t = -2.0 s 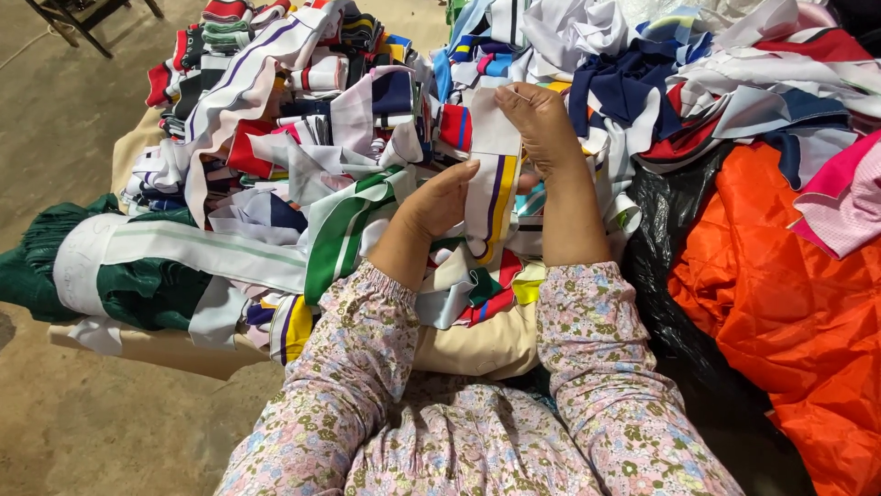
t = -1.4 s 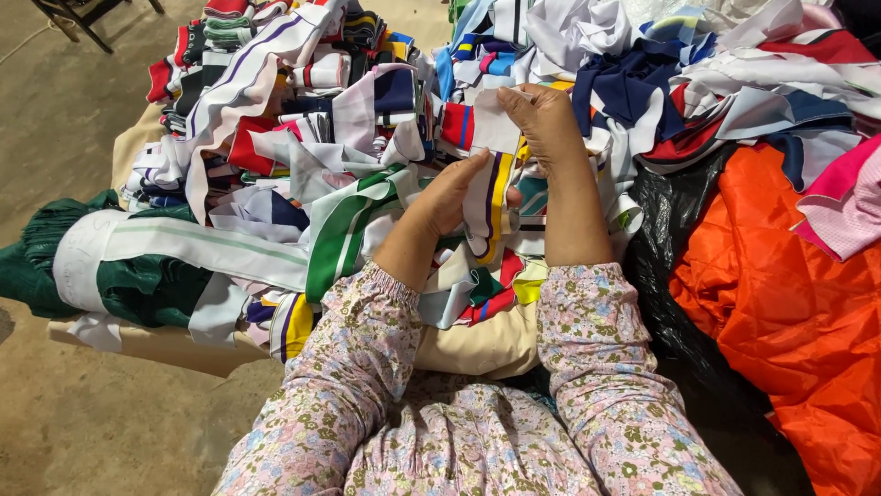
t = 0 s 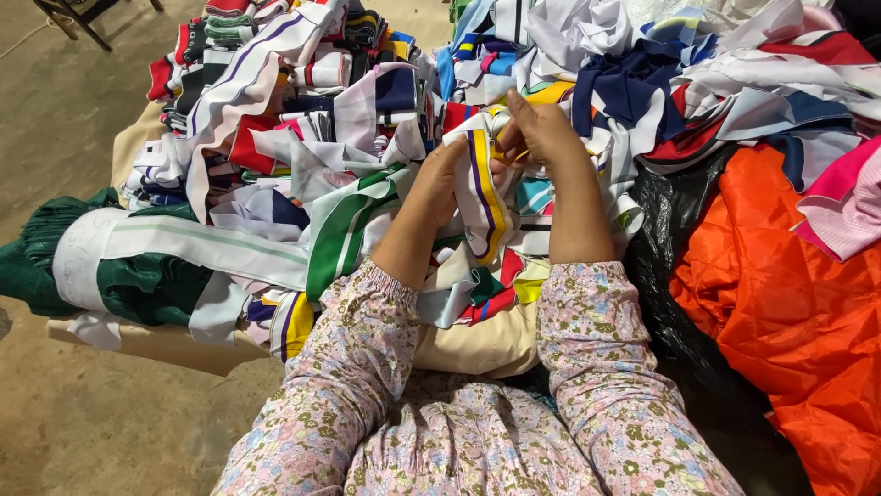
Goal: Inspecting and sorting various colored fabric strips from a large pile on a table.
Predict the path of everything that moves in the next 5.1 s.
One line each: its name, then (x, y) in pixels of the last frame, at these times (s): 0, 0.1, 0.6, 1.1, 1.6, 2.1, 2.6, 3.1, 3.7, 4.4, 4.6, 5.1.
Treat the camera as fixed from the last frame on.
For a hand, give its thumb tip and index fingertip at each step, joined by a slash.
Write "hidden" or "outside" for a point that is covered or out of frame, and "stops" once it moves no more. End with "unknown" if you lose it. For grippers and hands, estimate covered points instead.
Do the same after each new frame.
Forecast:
white fabric strip with yellow and purple stripes: (478, 179) (478, 179) (487, 171) (476, 190) (477, 177) (491, 154) (485, 154) (476, 169) (471, 184) (476, 155) (482, 146) (472, 155)
left hand: (465, 139)/(478, 146) (469, 139)/(481, 147) (496, 151)/(509, 173) (446, 124)/(487, 140) (452, 126)/(471, 122) (449, 137)/(523, 152) (486, 150)/(511, 159) (467, 130)/(503, 151) (446, 123)/(480, 135) (464, 132)/(476, 114) (468, 135)/(505, 139) (465, 129)/(499, 157)
right hand: (507, 87)/(498, 138) (501, 89)/(487, 143) (489, 109)/(486, 102) (466, 161)/(451, 144) (485, 120)/(473, 97) (510, 88)/(504, 74) (500, 91)/(492, 86) (470, 113)/(465, 107) (474, 151)/(457, 138) (477, 106)/(474, 105) (490, 92)/(487, 94) (466, 114)/(462, 103)

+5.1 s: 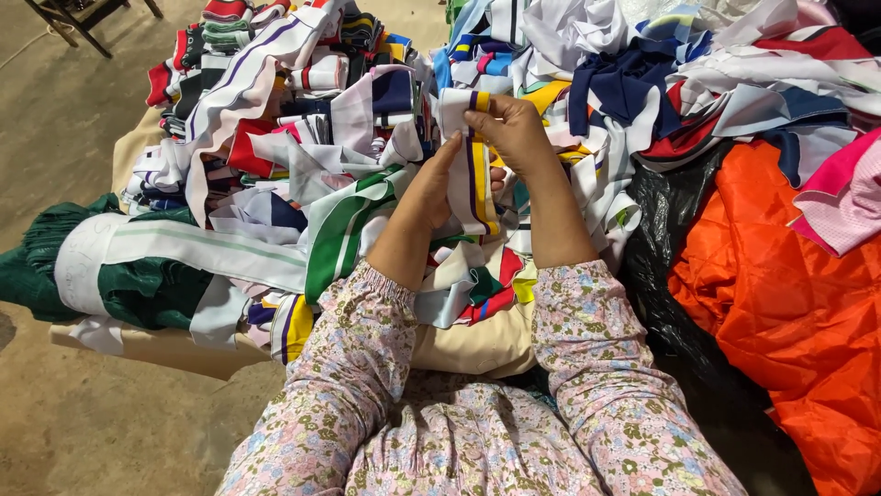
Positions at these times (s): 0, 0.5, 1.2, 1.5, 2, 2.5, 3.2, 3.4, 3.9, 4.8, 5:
white fabric strip with yellow and purple stripes: (469, 154) (463, 174) (472, 157) (486, 141) (471, 155) (463, 169) (471, 160) (476, 152) (473, 139) (457, 150) (452, 136)
left hand: (461, 129)/(496, 156) (434, 123)/(471, 133) (455, 133)/(468, 110) (454, 155)/(510, 151) (464, 131)/(492, 148) (433, 125)/(474, 141) (458, 132)/(469, 119) (446, 127)/(474, 117) (462, 129)/(497, 148) (439, 129)/(448, 119) (445, 131)/(428, 96)
right hand: (463, 114)/(458, 103) (469, 154)/(453, 135) (473, 129)/(465, 124) (506, 97)/(501, 77) (471, 107)/(465, 97) (466, 143)/(456, 126) (477, 125)/(463, 135) (471, 121)/(461, 109) (473, 96)/(469, 88) (484, 154)/(446, 136) (480, 116)/(459, 95)

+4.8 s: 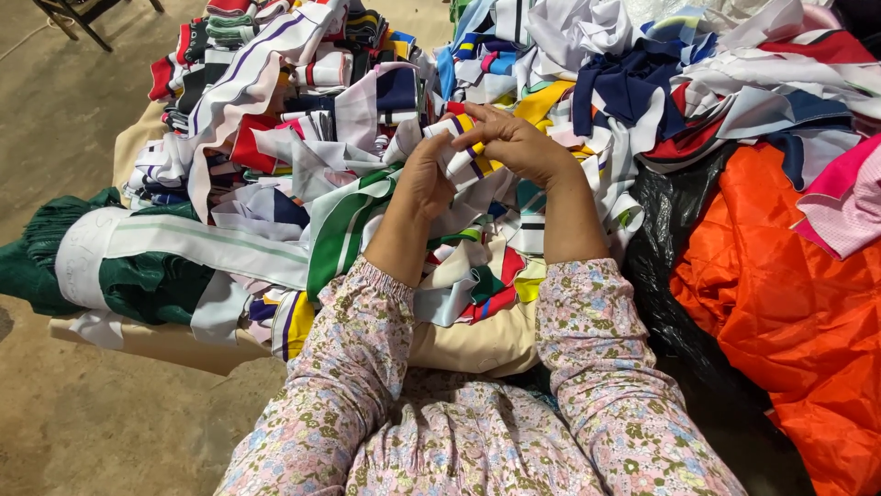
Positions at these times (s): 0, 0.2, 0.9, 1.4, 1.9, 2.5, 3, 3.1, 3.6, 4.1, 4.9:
white fabric strip with yellow and purple stripes: (461, 149) (456, 135) (461, 140) (449, 136) (461, 140) (470, 139) (503, 107) (507, 105) (459, 110) (453, 122) (451, 125)
left hand: (443, 128)/(452, 118) (449, 129)/(432, 95) (450, 128)/(439, 111) (438, 127)/(433, 107) (436, 125)/(452, 126) (459, 135)/(444, 100) (479, 163)/(471, 130) (498, 188)/(506, 165) (513, 223)/(514, 216) (509, 223)/(502, 226) (508, 225)/(513, 219)
right hand: (489, 153)/(451, 135) (485, 115)/(464, 93) (474, 144)/(465, 107) (483, 149)/(455, 114) (482, 139)/(459, 119) (495, 107)/(478, 92) (511, 109)/(508, 107) (517, 105)/(512, 100) (473, 107)/(471, 101) (454, 133)/(457, 112) (463, 138)/(456, 123)

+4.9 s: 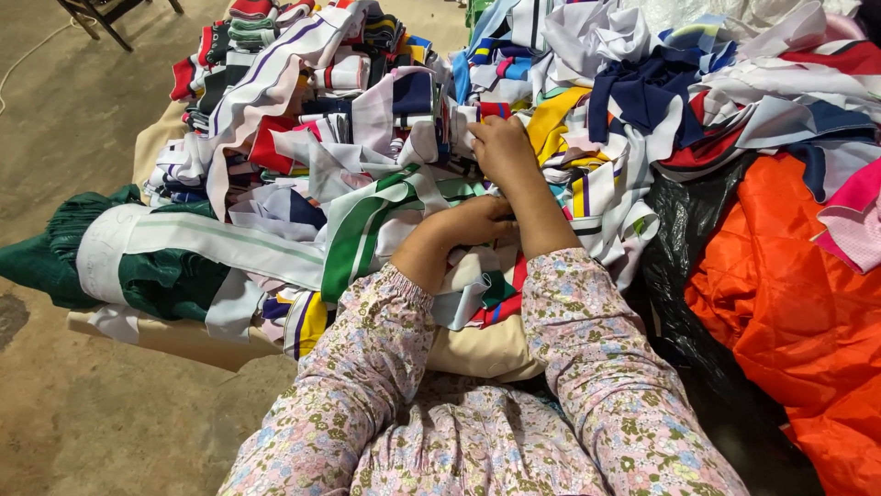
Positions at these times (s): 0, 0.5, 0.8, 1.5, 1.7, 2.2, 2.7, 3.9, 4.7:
folded red fabric strip with blue stripe: (496, 112) (497, 119) (495, 121) (499, 121) (513, 101) (485, 139) (497, 135) (491, 141) (463, 110)
left hand: (519, 228)/(523, 223) (515, 225)/(527, 207) (516, 225)/(529, 207) (483, 183)/(477, 141) (484, 183)/(477, 141) (478, 139)/(481, 129) (491, 150)/(489, 159) (481, 157)/(468, 129) (454, 139)/(435, 104)
right hand: (475, 141)/(469, 126) (519, 119)/(514, 100) (503, 138)/(508, 102) (507, 122)/(502, 115) (521, 108)/(515, 108) (491, 134)/(480, 126) (495, 116)/(498, 107) (487, 127)/(484, 118) (471, 109)/(476, 83)

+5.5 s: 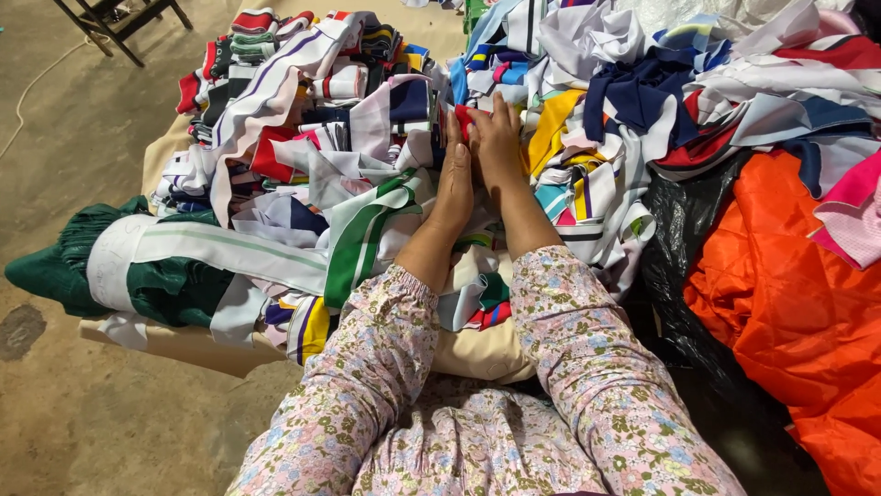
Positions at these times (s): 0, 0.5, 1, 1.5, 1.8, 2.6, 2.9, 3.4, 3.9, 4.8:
long pale pink and white fabric strip: (370, 124) (370, 124) (370, 124) (381, 89) (385, 87) (519, 188) (517, 176) (489, 175) (510, 160) (485, 189)
left hand: (461, 146)/(452, 113) (455, 143)/(473, 120) (436, 109)/(411, 73) (377, 86)/(377, 91) (372, 68)/(380, 64) (494, 148)/(490, 120) (513, 166)/(527, 182) (494, 156)/(492, 129) (509, 181)/(513, 179) (476, 143)/(489, 119)
right hand: (473, 122)/(469, 109) (550, 84)/(545, 79) (495, 111)/(491, 103) (490, 120)/(488, 108) (488, 115)/(483, 106) (537, 77)/(494, 83) (544, 74)/(496, 75) (518, 103)/(492, 153) (531, 103)/(530, 85) (492, 142)/(486, 146)

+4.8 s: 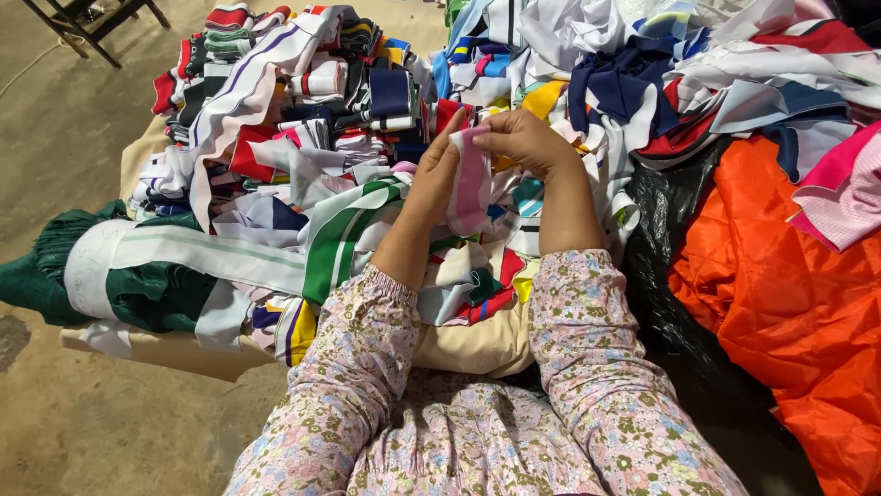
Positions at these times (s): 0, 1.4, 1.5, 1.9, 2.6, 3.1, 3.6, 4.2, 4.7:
long pale pink and white fabric strip: (468, 182) (516, 216) (514, 209) (498, 216) stops
left hand: (458, 135)/(470, 111) (485, 117)/(481, 94) (498, 126)/(505, 121) (472, 125)/(481, 126) (483, 151)/(457, 104) (481, 139)/(488, 127) (504, 174)/(510, 166) (450, 122)/(491, 133) (480, 126)/(494, 130)
right hand: (474, 134)/(469, 138) (514, 85)/(513, 88) (506, 90)/(506, 92) (503, 107)/(500, 99) (530, 109)/(531, 122) (517, 95)/(508, 98) (496, 112)/(498, 115) (477, 149)/(467, 133) (484, 107)/(475, 125)

